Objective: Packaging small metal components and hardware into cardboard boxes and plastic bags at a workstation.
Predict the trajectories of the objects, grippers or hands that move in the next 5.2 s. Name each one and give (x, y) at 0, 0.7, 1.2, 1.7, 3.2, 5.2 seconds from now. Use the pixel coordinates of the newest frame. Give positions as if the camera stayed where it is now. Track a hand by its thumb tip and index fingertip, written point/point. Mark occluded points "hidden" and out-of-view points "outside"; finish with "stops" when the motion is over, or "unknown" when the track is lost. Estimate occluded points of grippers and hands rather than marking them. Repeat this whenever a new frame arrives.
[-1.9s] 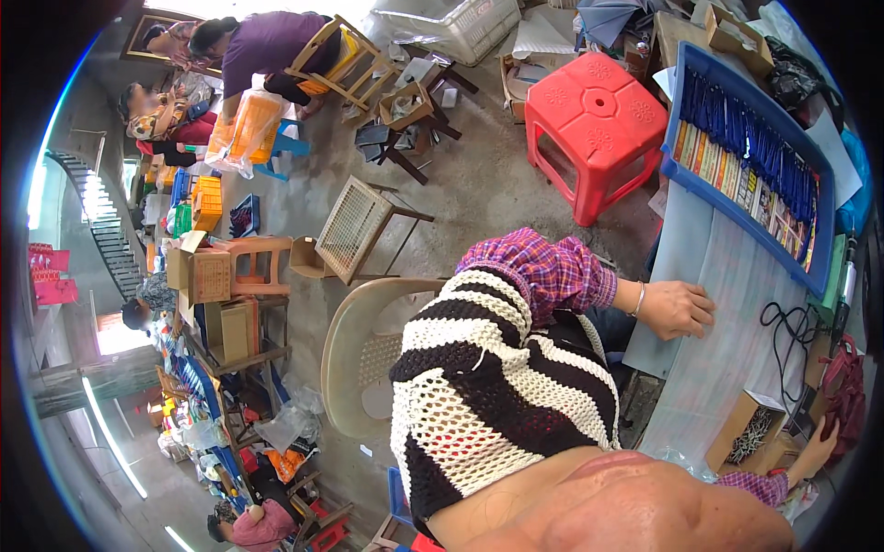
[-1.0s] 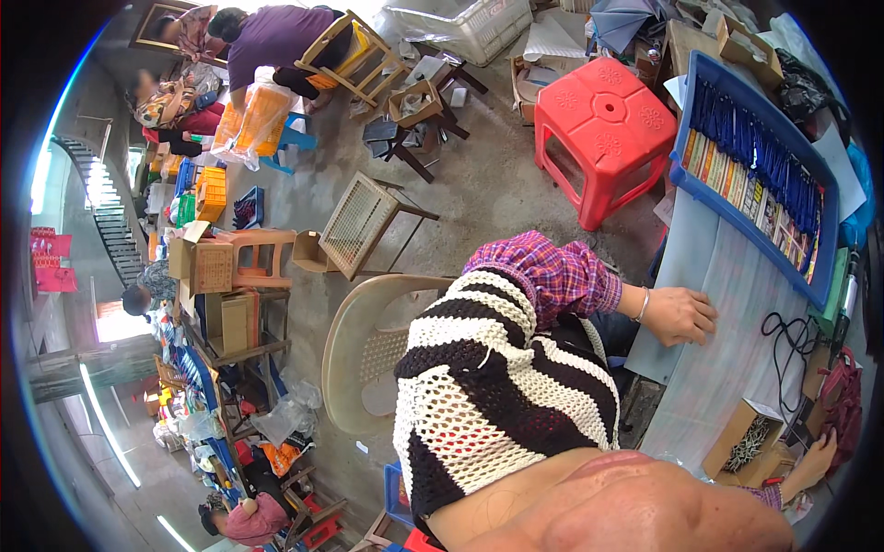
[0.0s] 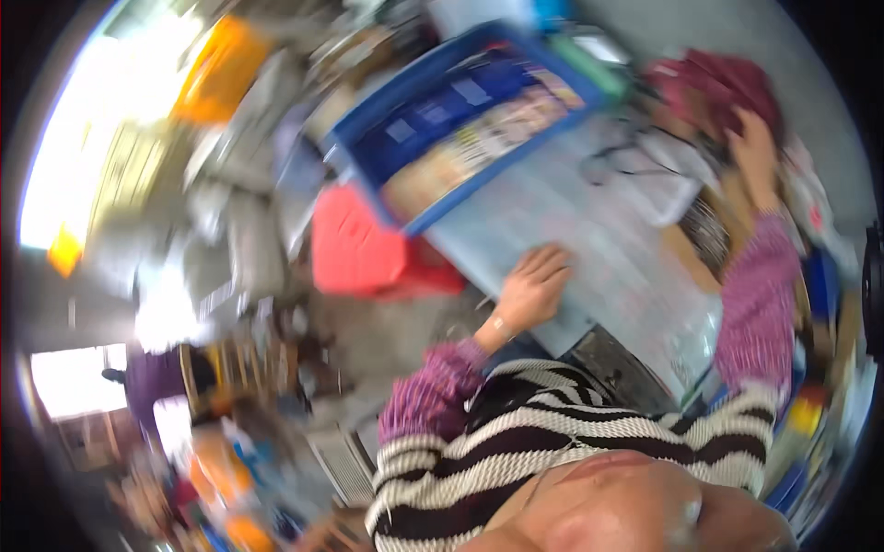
maroon striped apron: (714, 91) (719, 91) (709, 74) (706, 61) (595, 237) (603, 243)
white tissue pack: hidden hidden hidden (693, 100) (693, 100) (700, 77)
left hand: (558, 284)/(569, 271) (552, 289)/(566, 278) (551, 291)/(567, 278) (551, 289)/(568, 278) (497, 251)/(505, 243) (693, 56)/(705, 52)
right hand: (732, 129)/(736, 106) (722, 123)/(723, 104) (721, 98)/(731, 91) (742, 89)/(750, 90) (611, 309)/(609, 285) (587, 317)/(587, 300)

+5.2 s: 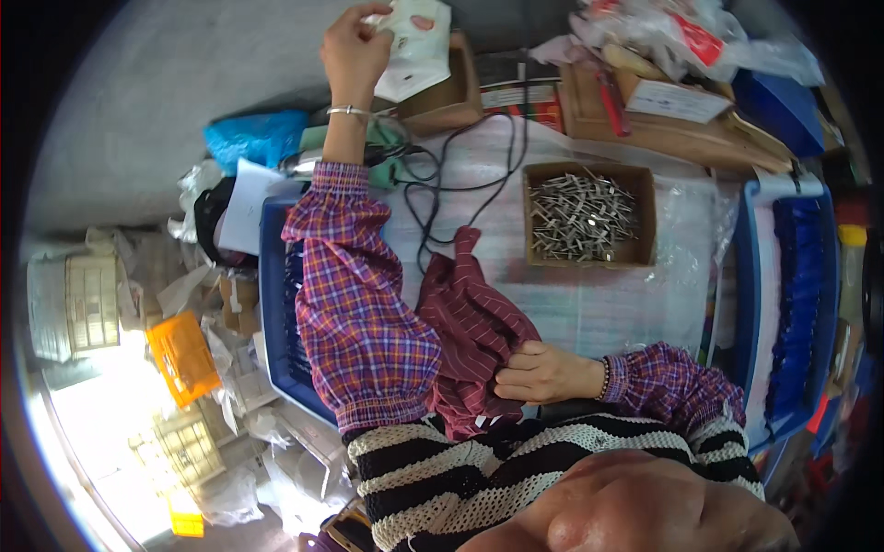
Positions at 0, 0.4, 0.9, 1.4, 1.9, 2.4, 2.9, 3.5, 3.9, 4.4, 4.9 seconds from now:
maroon striped apron: (472, 338) (470, 333) (473, 335) (520, 390) (520, 390) (520, 390) (520, 390) (520, 390) hidden hidden hidden
white tissue pack: (412, 48) (422, 64) (427, 74) (484, 100) hidden hidden hidden hidden hidden hidden hidden
left hand: (384, 38)/(388, 16) (393, 67)/(404, 47) (417, 67)/(429, 52) (470, 112)/(481, 93) (638, 200)/(655, 187) (816, 341)/(820, 318) (821, 429)/(825, 414) (792, 426)/(794, 415) (710, 453)/(709, 456) (698, 456)/(697, 461) (694, 475)/(695, 485)
right hand: (516, 395)/(501, 388) (510, 406)/(494, 384) (498, 399)/(496, 385) (714, 493)/(724, 481) (694, 461)/(702, 448) unknown

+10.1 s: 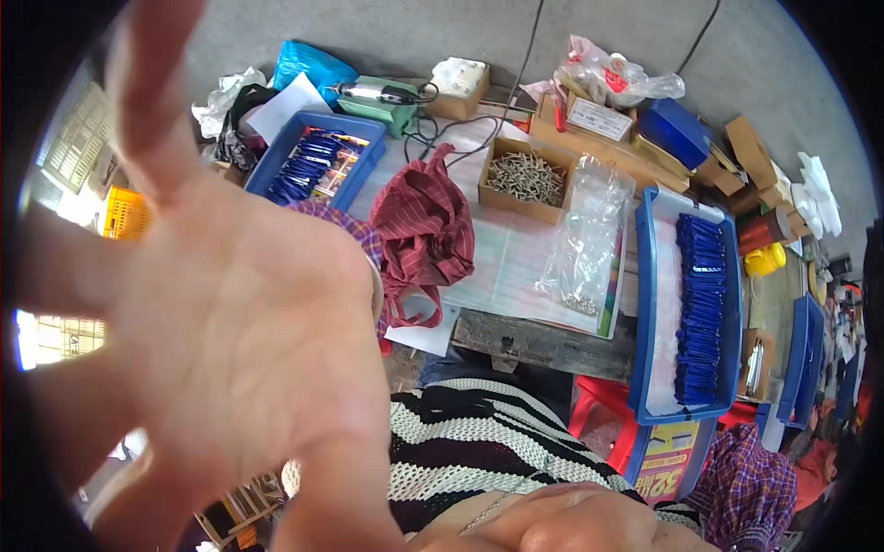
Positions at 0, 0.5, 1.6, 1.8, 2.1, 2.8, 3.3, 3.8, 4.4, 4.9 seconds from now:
clear plastic bag with red print: (615, 77) (615, 77) (615, 77) (615, 77) (615, 77) (606, 39) (589, 27) (595, 45) (610, 87) (602, 51)
pink and white crumpled bag: (541, 91) (541, 91) (541, 91) (541, 91) (541, 91) (541, 91) (541, 91) (541, 91) (541, 91) (581, 53)

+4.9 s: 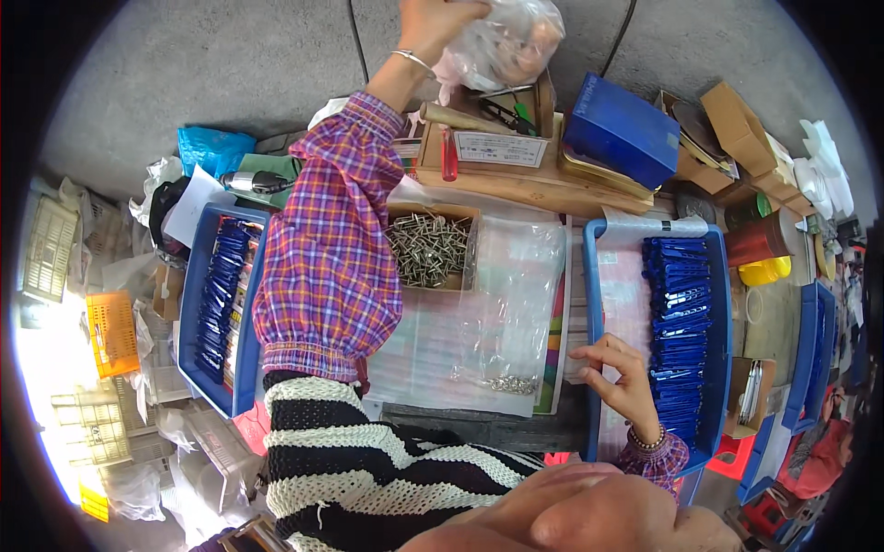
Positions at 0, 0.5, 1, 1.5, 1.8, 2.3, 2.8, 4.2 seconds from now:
clear plastic bag with red print: (504, 41) (493, 35) (526, 98) (523, 111) (520, 112) (518, 102) (516, 103) (512, 96)
pink and white crumpled bag: (449, 66) (445, 59) (522, 51) (523, 51) (522, 58) (515, 47) stops
stacked yellow and brown dishes: (695, 131) (695, 131) (695, 131) (695, 131) (695, 131) (700, 134) (700, 133) (726, 116)
left hand: (482, 8)/(477, 8) outside (505, 77)/(500, 64) (503, 82)/(500, 67) (500, 83)/(500, 69) (494, 82)/(498, 65) (492, 83)/(500, 66) (485, 83)/(506, 58)
right hand: (585, 374)/(575, 355) (583, 374)/(574, 353) (578, 373)/(572, 345) (714, 169)/(734, 180) (708, 163)/(717, 166) (697, 165)/(730, 147) (708, 150)/(714, 138) (726, 134)/(743, 124)

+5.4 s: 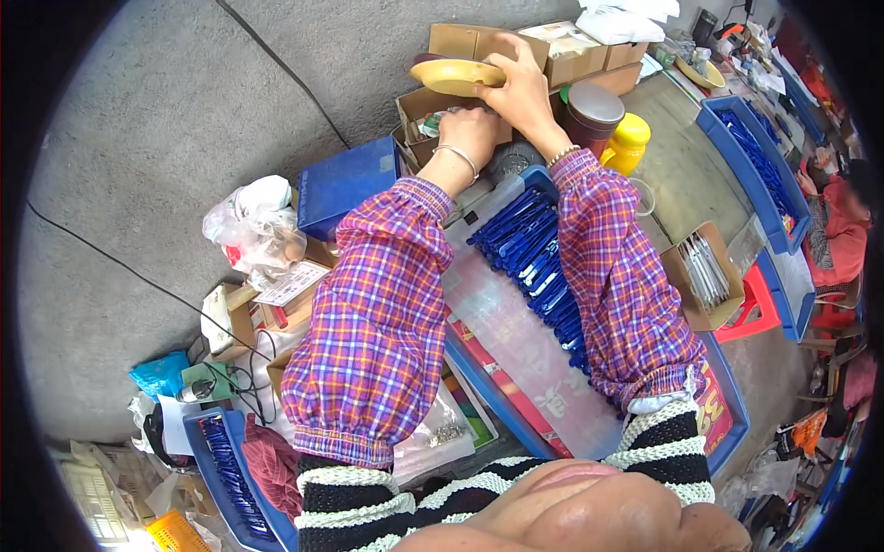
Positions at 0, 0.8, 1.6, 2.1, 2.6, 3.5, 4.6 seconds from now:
stacked yellow and brown dishes: (456, 73) (446, 93) (673, 126) (685, 310) (657, 340) (650, 311) (631, 293)
empty cardboard box: (483, 44) (482, 27) (701, 43) (724, 233) (699, 267) (686, 249) (678, 235)
cardboard box with spool and bagged hardware: (439, 121) (435, 135) (501, 168) (518, 358) (521, 382) (510, 381) (490, 345)
left hand: (484, 130)/(483, 133) (491, 136)/(488, 140) (523, 243)/(519, 245) (497, 412)/(504, 403) (496, 433)/(503, 422) (487, 438)/(492, 428) (474, 406)/(484, 395)
right hand: (476, 83)/(483, 62) (477, 92)/(472, 71) (714, 170)/(733, 138) (707, 336)/(727, 314) (683, 359)/(699, 340) (668, 338)/(686, 319) (658, 320)/(674, 305)

